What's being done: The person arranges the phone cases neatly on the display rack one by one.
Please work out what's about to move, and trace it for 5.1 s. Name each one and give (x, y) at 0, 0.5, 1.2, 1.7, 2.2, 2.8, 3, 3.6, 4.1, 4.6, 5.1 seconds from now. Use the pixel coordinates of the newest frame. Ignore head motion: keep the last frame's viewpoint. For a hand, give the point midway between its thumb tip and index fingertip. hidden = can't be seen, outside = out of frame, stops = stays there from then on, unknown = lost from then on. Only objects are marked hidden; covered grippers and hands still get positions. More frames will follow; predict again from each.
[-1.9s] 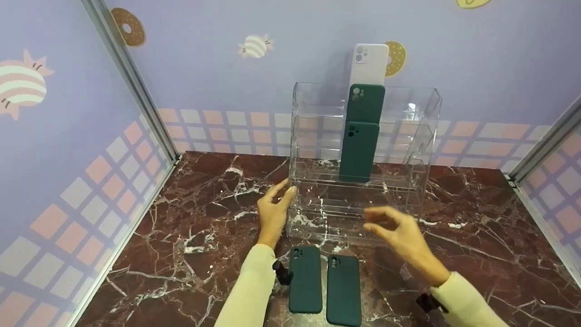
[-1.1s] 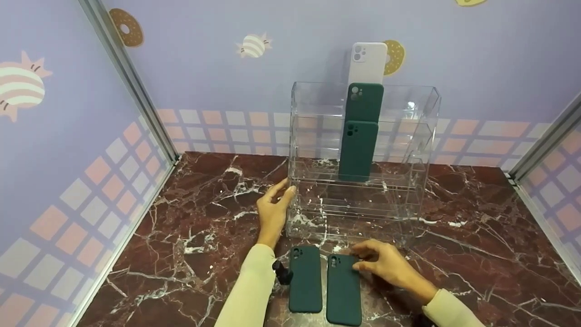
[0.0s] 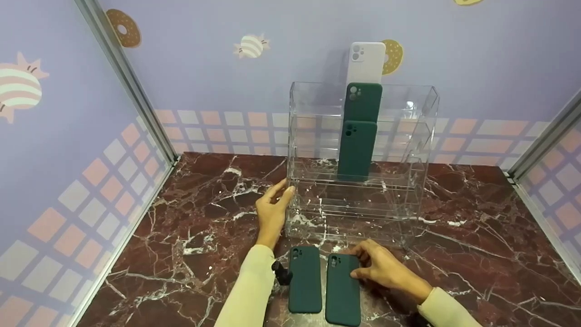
dark green phone case: (343, 289) (345, 287) (351, 262) (356, 227) (362, 195) (365, 173) (364, 167) (359, 168) (356, 176) (354, 181) (353, 182)
right hand: (346, 260) (350, 257) (358, 233) (367, 204) (377, 172) (381, 149) (380, 144) (372, 145) (367, 153) (364, 158) (363, 160)

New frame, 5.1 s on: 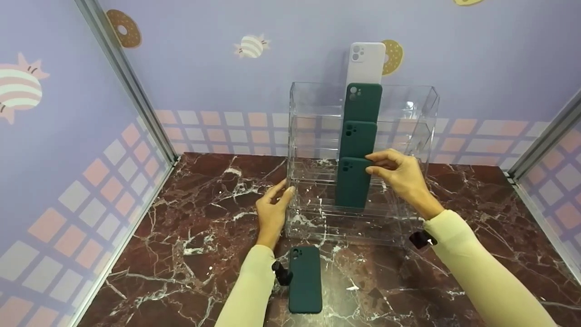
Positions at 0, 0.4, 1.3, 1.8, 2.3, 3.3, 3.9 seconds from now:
right hand: (364, 160) (365, 160) (372, 166) (358, 196) (337, 227) (320, 248) (314, 251)

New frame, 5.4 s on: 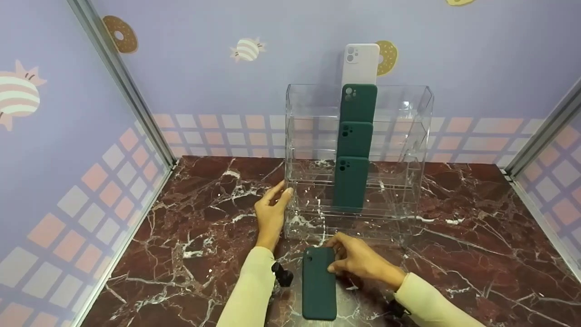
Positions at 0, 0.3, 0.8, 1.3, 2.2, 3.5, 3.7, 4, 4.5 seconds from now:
dark green phone case: (319, 282) (325, 272) (331, 258) (339, 238) (350, 212) stops
right hand: (323, 254) (329, 242) (337, 230) (348, 215) (362, 192) (358, 196) stops

